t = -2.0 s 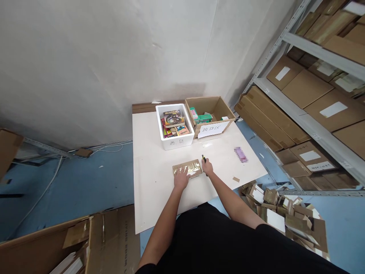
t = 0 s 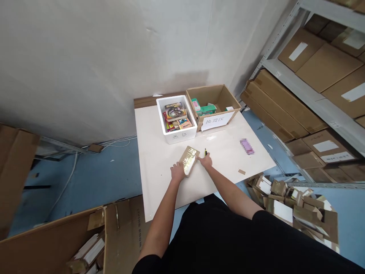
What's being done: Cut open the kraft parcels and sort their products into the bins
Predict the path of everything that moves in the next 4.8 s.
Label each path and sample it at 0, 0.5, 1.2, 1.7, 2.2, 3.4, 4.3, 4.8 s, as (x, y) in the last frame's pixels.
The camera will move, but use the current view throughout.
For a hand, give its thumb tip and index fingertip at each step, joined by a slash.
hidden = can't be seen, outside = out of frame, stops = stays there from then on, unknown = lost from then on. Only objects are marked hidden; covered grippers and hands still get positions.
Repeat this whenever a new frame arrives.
small taped kraft parcel box: (188, 161) (195, 161) (195, 163) (195, 162) (195, 163) (208, 162) (209, 160) (212, 159)
yellow and black utility knife: (206, 154) (210, 163) (214, 159) (212, 161) (221, 170) (227, 156) stops
left hand: (185, 172)/(184, 162) (194, 168)/(199, 157) (199, 170)/(198, 161) (199, 168)/(199, 161) (197, 165)/(196, 159) (202, 162)/(203, 168) (201, 165)/(195, 161) (214, 169)/(214, 171)
right hand: (197, 157)/(204, 156) (203, 165)/(209, 164) (212, 159)/(212, 160) (211, 162)/(212, 163) (218, 164)/(219, 168) (211, 159)/(212, 151) (221, 159)/(217, 150) (216, 157)/(211, 155)

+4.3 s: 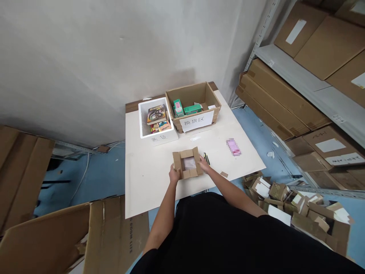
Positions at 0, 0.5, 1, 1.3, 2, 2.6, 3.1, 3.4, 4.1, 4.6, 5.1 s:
small taped kraft parcel box: (188, 164) (190, 163) (190, 160) (189, 160) (189, 161) (190, 160) (192, 157) (180, 158) (151, 170) stops
translucent white wrapping sheet: (189, 163) (189, 163) (189, 163) (189, 163) (189, 163) (190, 160) (191, 154) (182, 147) (186, 152) (185, 154) (191, 153)
left hand: (179, 169)/(174, 164) (191, 173)/(192, 174) (193, 177)/(193, 176) (192, 176)/(193, 176) (190, 178)/(191, 178) (190, 178)/(191, 179) (188, 173)/(190, 173) (176, 174)/(177, 174) (148, 186)/(149, 184) (180, 165)/(182, 162) (184, 162)/(185, 162)
right hand: (199, 162)/(197, 152) (195, 161)/(191, 158) (192, 156)/(189, 145) (192, 160)/(187, 153) (191, 158)/(186, 151) (189, 171)/(185, 160) (191, 160)/(189, 156) (189, 153)/(183, 147) (188, 167)/(183, 159) (192, 167)/(187, 159) (198, 165)/(194, 155)

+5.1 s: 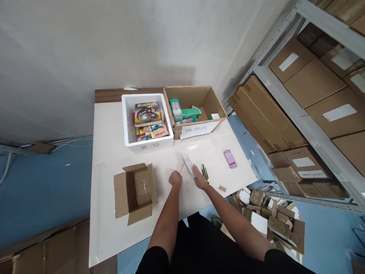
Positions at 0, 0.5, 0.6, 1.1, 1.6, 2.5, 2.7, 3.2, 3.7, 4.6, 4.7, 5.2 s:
translucent white wrapping sheet: (188, 164) (190, 163) (189, 163) (184, 169) (180, 167) (186, 168) (190, 168) (185, 164) (177, 171) stops
small orange product box: hidden hidden hidden (185, 165) (182, 164) (175, 174) (175, 174) (174, 173) (172, 174) (200, 158) (200, 154) (200, 152)
left hand: (178, 175)/(179, 175) (176, 183)/(177, 174) (175, 186)/(178, 175) (166, 191)/(166, 180) (168, 192)/(167, 180) (165, 191)/(162, 181) (165, 188)/(163, 180) (172, 181)/(169, 178) (170, 179)/(168, 177) (198, 172)/(187, 156) (206, 170)/(197, 157) (204, 171)/(194, 153)
right hand: (195, 179)/(191, 167) (193, 180)/(189, 169) (193, 180)/(188, 169) (201, 177)/(199, 163) (185, 184)/(179, 173) (200, 179)/(198, 165) (204, 178)/(204, 164) (188, 186)/(183, 173) (187, 178)/(185, 169) (217, 170)/(209, 151) (216, 171)/(209, 152) (217, 166)/(211, 146)

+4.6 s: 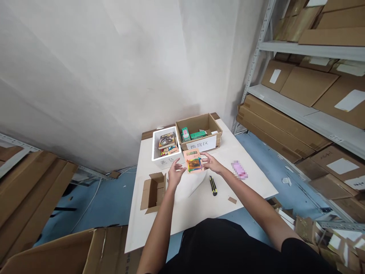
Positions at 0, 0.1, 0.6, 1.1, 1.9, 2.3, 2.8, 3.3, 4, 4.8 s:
small taped kraft parcel box: (155, 192) (155, 192) (155, 192) (155, 192) (155, 192) (155, 192) (155, 192) (155, 192) (162, 193) (227, 172)
translucent white wrapping sheet: (191, 183) (191, 183) (191, 183) (191, 183) (191, 183) (191, 183) (192, 180) (183, 185) (149, 197) (227, 180)
small orange product box: (193, 161) (192, 157) (191, 156) (186, 157) (169, 143) (170, 148) stops
left hand: (188, 168)/(182, 158) (192, 166)/(188, 158) (187, 164)/(184, 155) (190, 162)/(186, 152) (160, 147)/(159, 143) (168, 163)/(167, 159) (191, 205)/(188, 195) (188, 196)/(188, 185) (160, 217)/(161, 209) (217, 195)/(218, 193)
right hand: (200, 166)/(197, 154) (198, 166)/(195, 154) (197, 161)/(196, 150) (189, 163)/(184, 152) (172, 145)/(174, 139) (189, 157)/(188, 153) (202, 193)/(199, 187) (189, 185)/(191, 184) (155, 203)/(156, 205) (230, 199)/(229, 196)

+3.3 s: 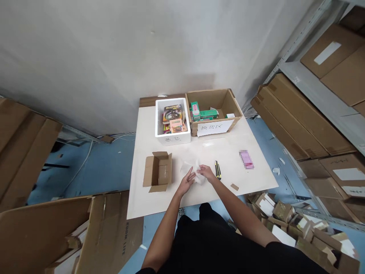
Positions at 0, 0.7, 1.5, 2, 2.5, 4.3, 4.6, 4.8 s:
small taped kraft parcel box: (159, 170) (164, 173) (244, 167) outside hidden hidden hidden hidden
translucent white wrapping sheet: (193, 172) (166, 172) (236, 163) outside hidden hidden hidden hidden
left hand: (193, 180)/(193, 168) (161, 194)/(162, 187) (229, 187)/(231, 185) (356, 272)/outside (350, 259)/outside unknown
right hand: (195, 170)/(197, 168) (157, 181)/(158, 183) (240, 192)/(239, 189) outside outside outside outside outside

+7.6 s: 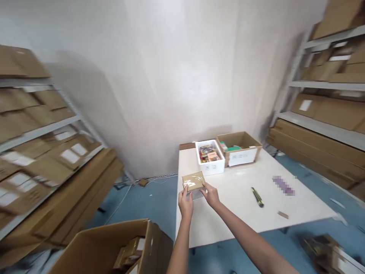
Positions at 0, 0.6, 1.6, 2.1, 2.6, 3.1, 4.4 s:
yellow and black utility knife: (258, 197) (258, 197) (258, 197) (256, 195) (253, 199) (231, 183) hidden
taped kraft parcel with white label: (194, 183) (227, 188) (228, 183) (228, 185) (232, 190) stops
left hand: (189, 193)/(187, 185) (225, 186)/(220, 183) (232, 194)/(231, 187) (230, 190)/(223, 176) (236, 196)/(227, 183) stops
right hand: (201, 190)/(198, 182) (236, 190)/(234, 188) (241, 195)/(235, 186) (259, 188)/(256, 181) (256, 197)/(253, 188) (237, 184)/(232, 175) (246, 199)/(240, 191)

